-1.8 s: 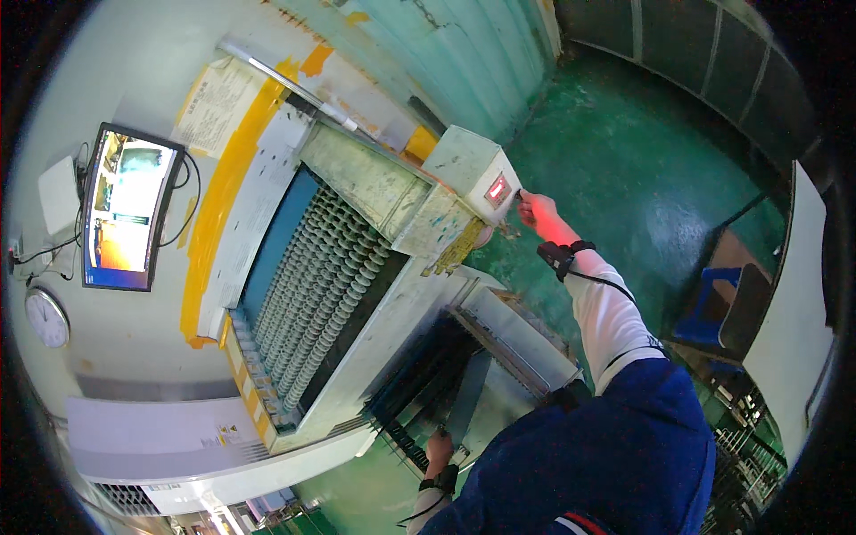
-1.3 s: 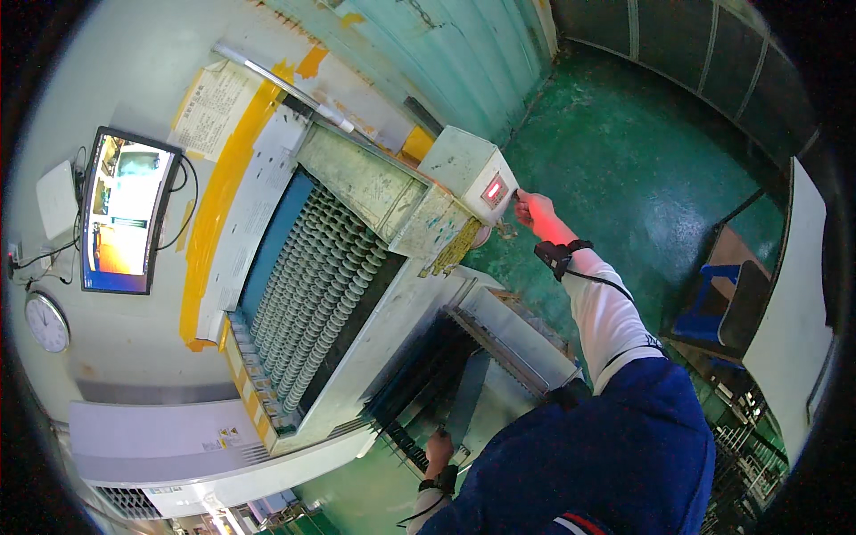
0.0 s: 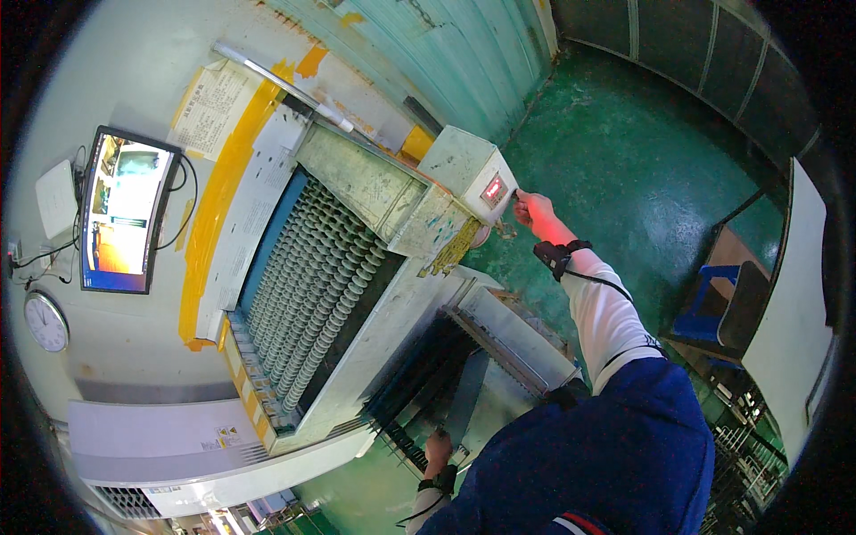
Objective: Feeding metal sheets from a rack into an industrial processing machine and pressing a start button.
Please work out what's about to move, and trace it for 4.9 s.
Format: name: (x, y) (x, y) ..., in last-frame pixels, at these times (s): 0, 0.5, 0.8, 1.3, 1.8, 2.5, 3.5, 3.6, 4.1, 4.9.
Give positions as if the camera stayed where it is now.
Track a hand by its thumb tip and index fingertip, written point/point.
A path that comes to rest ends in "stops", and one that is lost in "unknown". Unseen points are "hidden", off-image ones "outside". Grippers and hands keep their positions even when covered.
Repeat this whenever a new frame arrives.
blue metal sheet: (465, 396) (465, 397) (466, 397) (466, 397) (463, 398) (425, 454) (334, 469) (333, 470) (327, 496) (329, 487)
blue metal sheet: hidden hidden hidden hidden hidden (427, 451) (334, 467) (333, 468) (328, 496) (328, 486)
left hand: (448, 434)/(444, 433) (447, 434)/(443, 434) (446, 434)/(442, 432) (448, 435)/(442, 430) (445, 437)/(441, 438) (414, 476)/(412, 475) (323, 488)/(325, 479) (328, 490)/(329, 481) (329, 523)/(338, 518) (342, 513)/(341, 504)
right hand: (517, 190)/(520, 199) (517, 191)/(520, 200) (517, 191)/(519, 200) (517, 191)/(519, 200) (513, 234)/(522, 249) (492, 354)/(497, 364) (395, 477)/(396, 462) (394, 485)/(393, 471) (391, 506)/(387, 491) (405, 507)/(414, 502)

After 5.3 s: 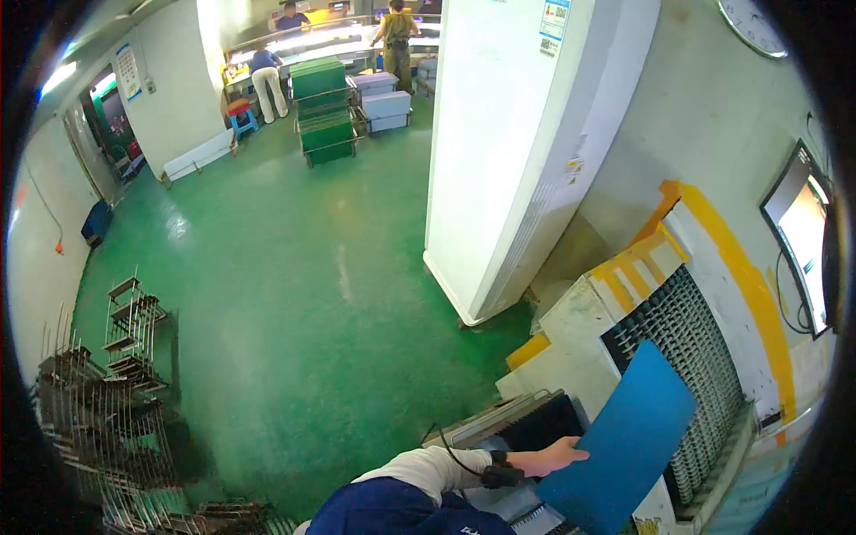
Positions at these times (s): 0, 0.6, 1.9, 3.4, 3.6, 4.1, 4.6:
blue metal sheet: (622, 443) (625, 435) (648, 418) (688, 331) (690, 325) stops
blue metal sheet: (626, 445) (629, 437) (656, 420) (729, 398) (731, 390) stops
left hand: (588, 456)/(594, 452) (592, 445)/(597, 440) (621, 414)/(621, 418) (686, 360)/(690, 338) (689, 350)/(693, 329) (691, 342)/(695, 322) (696, 373)/(702, 360)
right hand: outside (622, 530)/outside (652, 502)/(669, 496) (707, 425)/(719, 420) (711, 411)/(722, 408) stops

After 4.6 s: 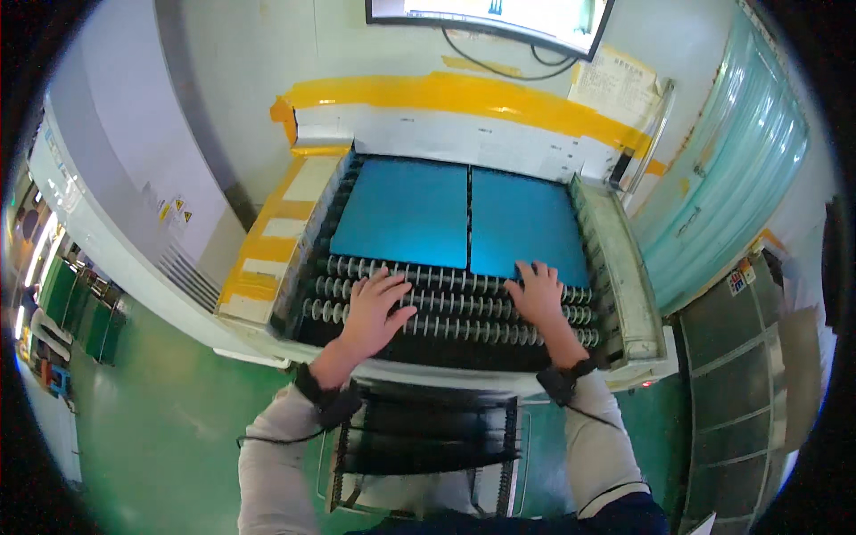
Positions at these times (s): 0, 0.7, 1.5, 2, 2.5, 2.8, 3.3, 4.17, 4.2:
blue metal sheet: hidden (396, 469) (383, 475) (362, 504) (382, 446) (373, 440) (346, 439) (365, 386) (365, 383)
blue metal sheet: hidden (397, 465) (383, 473) (357, 506) (366, 465) (366, 455) (414, 434) (518, 400) (518, 399)
left hand: (405, 311)/(401, 286) (328, 486)/(324, 479) (342, 517)/(336, 508) (348, 521)/(342, 512) (369, 520)/(368, 507) (340, 520)/(351, 509) (314, 505)/(319, 500) (314, 452)/(319, 448) (312, 451)/(318, 447)
right hand: (507, 284)/(520, 264) (425, 478)/(423, 468) (425, 490)/(425, 487) (416, 499)/(418, 497) (465, 465)/(472, 473) (458, 437)/(452, 433) (507, 421)/(495, 414) (584, 450)/(578, 443) (582, 453)/(576, 445)

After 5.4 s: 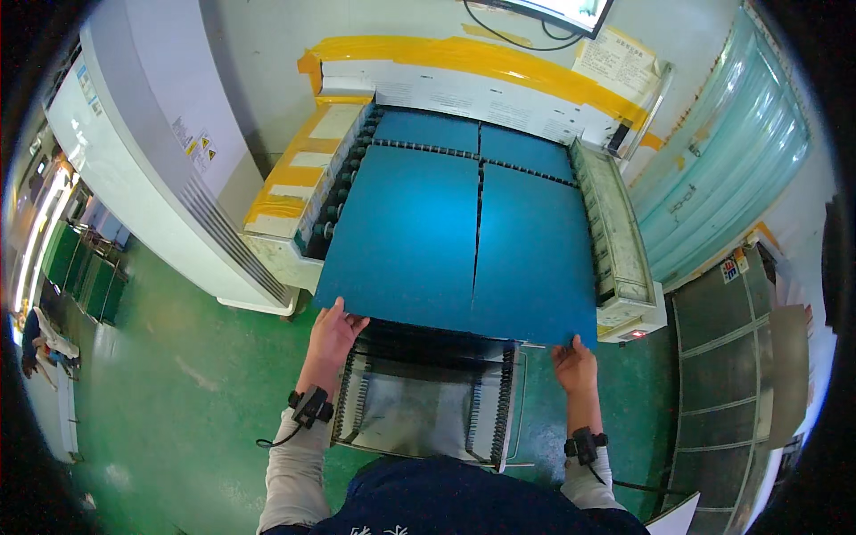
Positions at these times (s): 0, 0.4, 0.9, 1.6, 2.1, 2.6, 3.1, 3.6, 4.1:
blue metal sheet: hidden hidden hidden hidden (419, 363) (419, 386) (417, 393) (412, 397) (410, 405)
blue metal sheet: hidden hidden hidden hidden (421, 358) (421, 381) (419, 387) (413, 391) (411, 398)
left hand: (339, 301)/(345, 298) (341, 295)/(344, 294) (341, 291)/(345, 289) (335, 318)/(343, 309) (322, 410)/(326, 408) (331, 430)/(335, 428) (330, 434)/(331, 433) (328, 441)/(331, 437) (325, 446)/(329, 442)
right hand: (578, 337)/(574, 336) (577, 330)/(573, 331) (578, 325)/(573, 325) (557, 318)/(543, 323) (444, 389)/(446, 375) (465, 405)/(463, 396) (466, 398)/(469, 392) (464, 403)/(468, 394) (462, 409)/(466, 403)

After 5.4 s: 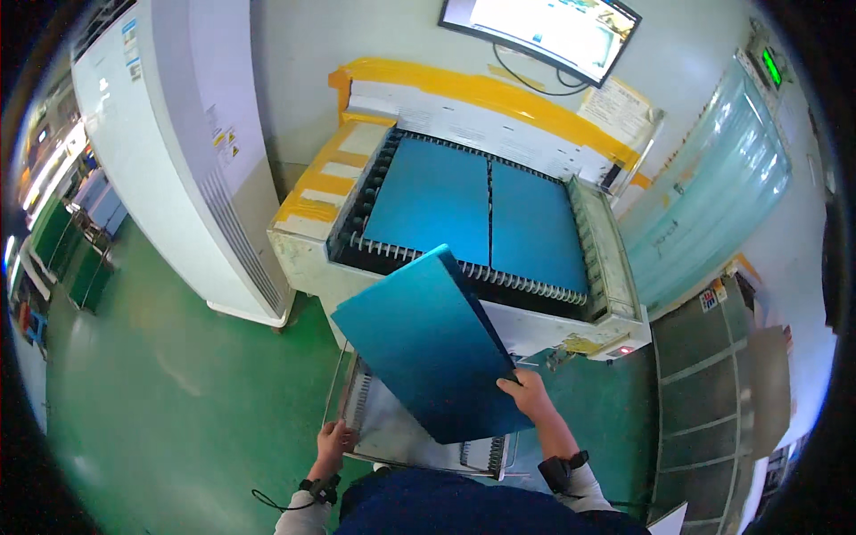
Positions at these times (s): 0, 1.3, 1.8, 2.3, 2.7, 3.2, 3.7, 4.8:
blue metal sheet: (425, 348) (401, 353) (402, 344) (427, 339) (442, 333) (451, 323) (463, 314) (467, 297)
blue metal sheet: (440, 341) (409, 353) (463, 353) (517, 355) (552, 355) (568, 346) (578, 339) (584, 323)
left hand: (342, 422)/(345, 425) (310, 445)/(327, 431) (326, 436)/(345, 422) (360, 437)/(371, 421) (381, 437)/(386, 420) (400, 421)/(404, 412) (415, 405)/(420, 391) (420, 379)/(425, 364)
right hand: (500, 384)/(504, 385) (465, 379)/(457, 378) (513, 375)/(505, 375) (551, 408)/(543, 403) (592, 406)/(584, 400) (607, 415)/(596, 409) (603, 407)/(594, 397) (612, 382)/(605, 373)

